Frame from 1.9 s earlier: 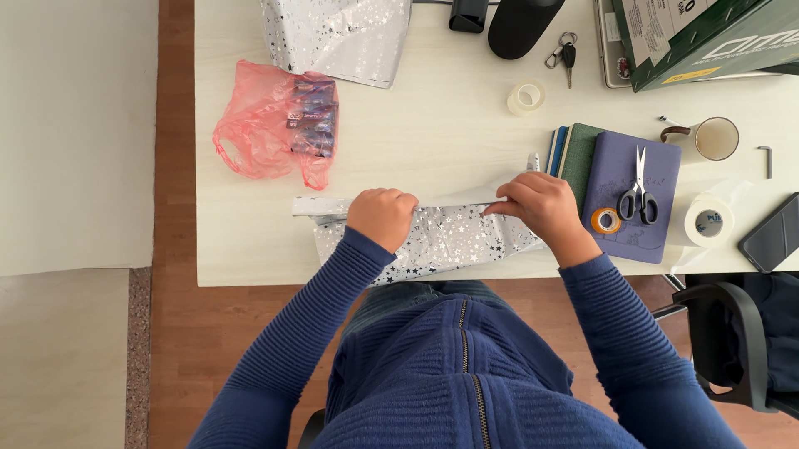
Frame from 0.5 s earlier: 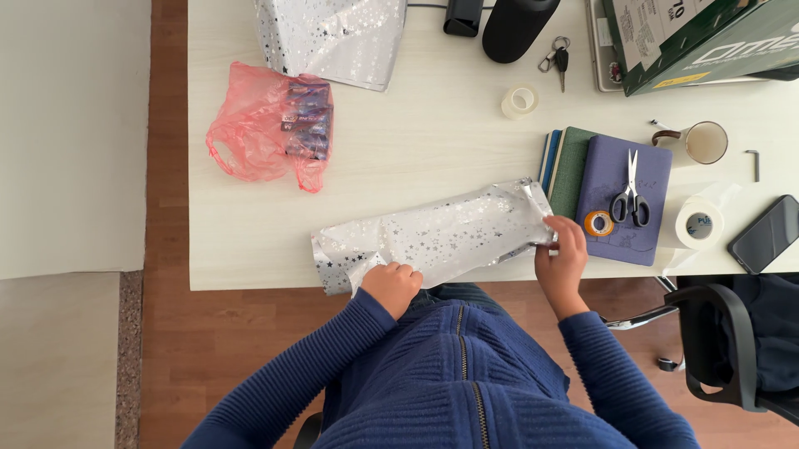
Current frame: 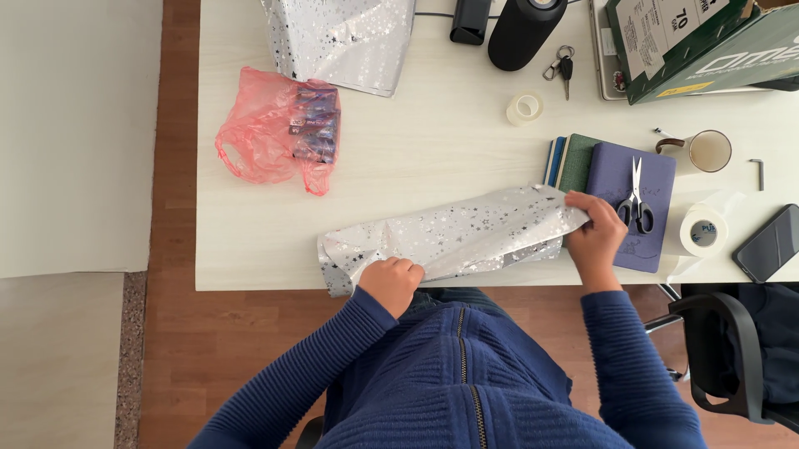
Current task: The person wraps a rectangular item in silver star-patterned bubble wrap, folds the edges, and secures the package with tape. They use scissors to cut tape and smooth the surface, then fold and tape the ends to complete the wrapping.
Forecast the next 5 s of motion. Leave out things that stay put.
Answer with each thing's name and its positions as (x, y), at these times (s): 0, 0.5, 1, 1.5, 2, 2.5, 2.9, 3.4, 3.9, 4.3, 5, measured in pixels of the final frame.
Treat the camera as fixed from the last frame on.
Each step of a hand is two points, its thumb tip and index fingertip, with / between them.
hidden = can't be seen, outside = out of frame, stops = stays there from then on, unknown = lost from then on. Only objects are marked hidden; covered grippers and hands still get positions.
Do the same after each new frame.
silver star-patterned wrapped package: (443, 238) (441, 243) (440, 245) (440, 248) (440, 248) (434, 248) (433, 246) (436, 253) (435, 249) (437, 250) (442, 252)
left hand: (408, 277)/(410, 278) (410, 287)/(413, 287) (408, 289)/(408, 292) (407, 290)/(408, 292) (406, 290)/(406, 292) (406, 288)/(406, 290) (406, 288)/(406, 290) (408, 289)/(407, 292) (408, 289)/(407, 291) (408, 290)/(407, 293) (429, 264)/(417, 255)
right hand: (570, 209)/(571, 201) (572, 258)/(559, 246) (569, 257)/(557, 248) (571, 253)/(558, 250) (564, 207)/(554, 196) (538, 225)/(537, 209) (547, 223)/(544, 210) (491, 240)/(490, 212) (507, 209)/(525, 191) (532, 185)/(537, 185) (462, 229)/(459, 204)

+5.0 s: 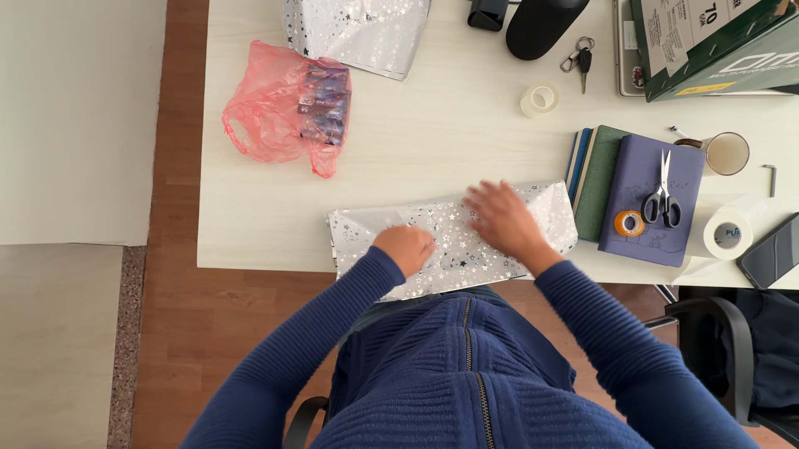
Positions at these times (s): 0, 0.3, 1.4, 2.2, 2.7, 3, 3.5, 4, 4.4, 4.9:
silver star-patterned wrapped package: (451, 241) (451, 241) (449, 232) (449, 245) (443, 238) (451, 236) (442, 218) (444, 222) (445, 215) (445, 214)
left hand: (437, 252)/(425, 242) (438, 275)/(437, 204) (407, 281)/(419, 235) (419, 263)/(427, 254) (417, 260)/(432, 231) (410, 227)/(420, 205) (403, 204)/(401, 176) (430, 199)/(428, 168) (453, 186)/(441, 176) (459, 181)/(455, 173)
right hand: (473, 218)/(471, 193) (467, 246)/(470, 208) (473, 279)/(481, 225) (495, 269)/(482, 254) (522, 260)/(508, 237) (510, 243)/(505, 213) (506, 197)/(505, 180) (490, 190)/(492, 178) (461, 212)/(476, 179) (452, 224)/(469, 188)

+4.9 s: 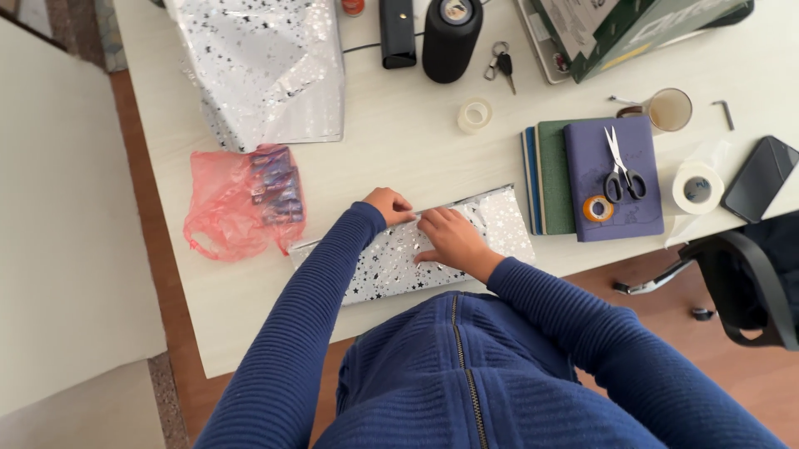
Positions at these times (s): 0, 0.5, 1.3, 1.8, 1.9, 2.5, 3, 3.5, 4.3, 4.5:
left hand: (414, 215)/(410, 208) (413, 206)/(409, 207) (403, 220)/(398, 220) (403, 227)/(398, 214) (400, 233)/(398, 226) (392, 237)/(396, 226) (366, 237)/(369, 237) (402, 240)/(391, 212) (399, 237)/(399, 222) (405, 230)/(402, 221)
right hand: (416, 261)/(421, 222) (417, 270)/(417, 216) (414, 226)/(415, 200) (436, 219)/(430, 217) (438, 218)/(434, 215) (439, 233)/(433, 222) (446, 242)/(443, 218) (445, 239)/(447, 220) (461, 229)/(460, 212) (511, 210)/(515, 197)

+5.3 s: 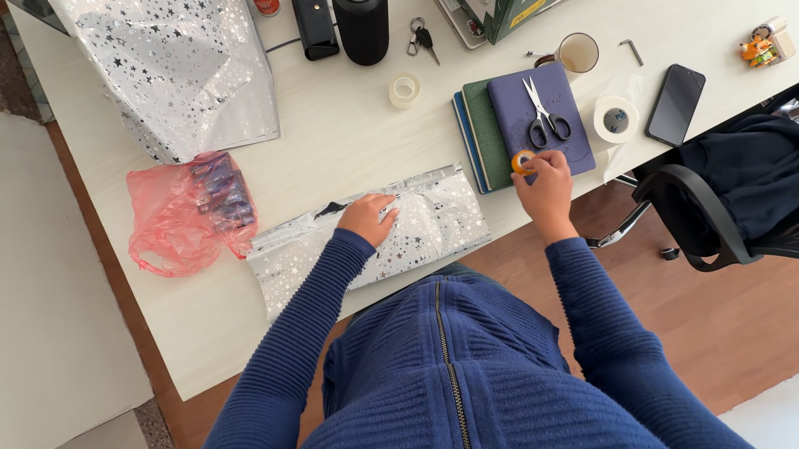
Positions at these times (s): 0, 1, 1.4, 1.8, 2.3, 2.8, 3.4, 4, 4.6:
orange tape roll: (524, 162) (542, 181) (531, 174) (509, 166) (481, 161) (458, 162) (446, 183) (437, 201) (418, 205)
left hand: (394, 211)/(392, 198) (530, 202)/(506, 185) (504, 189)/(498, 173) (488, 178)/(480, 164) (464, 177)/(458, 168) (440, 176)/(435, 169) (423, 184)/(415, 164) (433, 216)/(427, 198) (420, 215)/(415, 198)
right hand: (514, 176)/(525, 165) (550, 183)/(515, 181) (531, 176)/(508, 173) (506, 167)/(493, 166) (491, 160)/(472, 163) (479, 153)/(448, 157) (469, 163)/(441, 178) (455, 173)/(435, 200) (432, 211)/(426, 193)

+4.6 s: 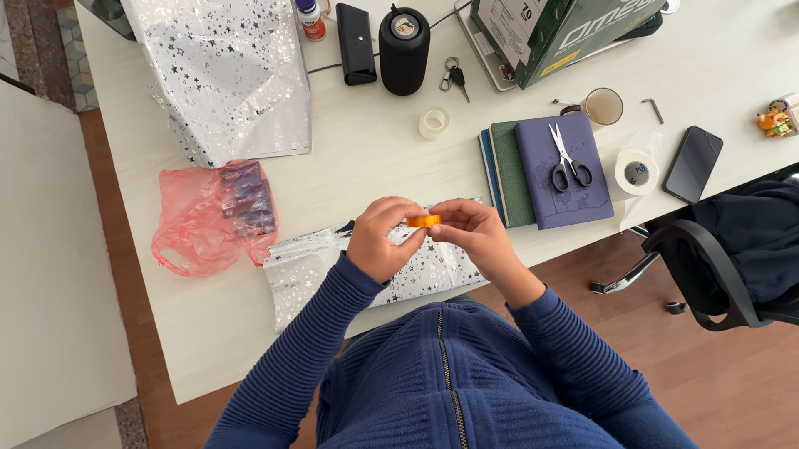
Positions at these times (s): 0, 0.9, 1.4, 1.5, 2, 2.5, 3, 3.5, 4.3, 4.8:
orange tape roll: (423, 221) (421, 222) (410, 228) (407, 230) (418, 224) (424, 224) (424, 226) (418, 232) (425, 243) (428, 235)
left hand: (424, 231)/(421, 214) (420, 235)/(418, 215) (417, 234)/(412, 224) (420, 236)/(413, 228) (414, 236)/(412, 220) (426, 237)/(418, 220) (424, 239)/(420, 223) (426, 238)/(426, 226) (422, 240)/(417, 238) (426, 244)/(430, 218)
right hand: (435, 229)/(431, 212) (433, 231)/(430, 214) (424, 228)/(417, 219) (419, 230)/(420, 224) (436, 213)/(423, 212) (439, 218)/(427, 213) (438, 221)/(427, 219) (433, 229)/(423, 225) (429, 227)/(418, 234) (432, 217)/(421, 237)

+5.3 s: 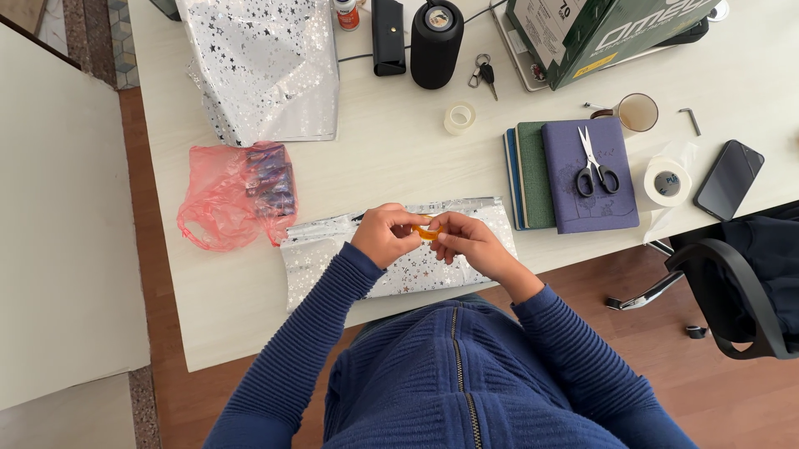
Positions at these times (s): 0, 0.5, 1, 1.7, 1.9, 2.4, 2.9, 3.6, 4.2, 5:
orange tape roll: (427, 231) (423, 239) (426, 232) (437, 225) (436, 223) (439, 219) (438, 220) (445, 220) (449, 206) (447, 214)
left hand: (418, 238)/(428, 220) (411, 240)/(424, 233) (419, 238)/(419, 237) (427, 230)/(439, 229) (423, 230)/(438, 229) (427, 225)/(438, 227) (426, 224)/(439, 228) (433, 226)/(445, 228) (426, 211)/(425, 204) (417, 217)/(421, 218)
right hand: (441, 236)/(431, 234) (435, 239)/(425, 241) (429, 243)/(416, 223) (437, 230)/(435, 216) (439, 230)/(435, 218) (439, 225)/(435, 217) (439, 225)/(435, 215) (443, 225)/(440, 214) (452, 212)/(450, 199) (448, 217)/(447, 207)

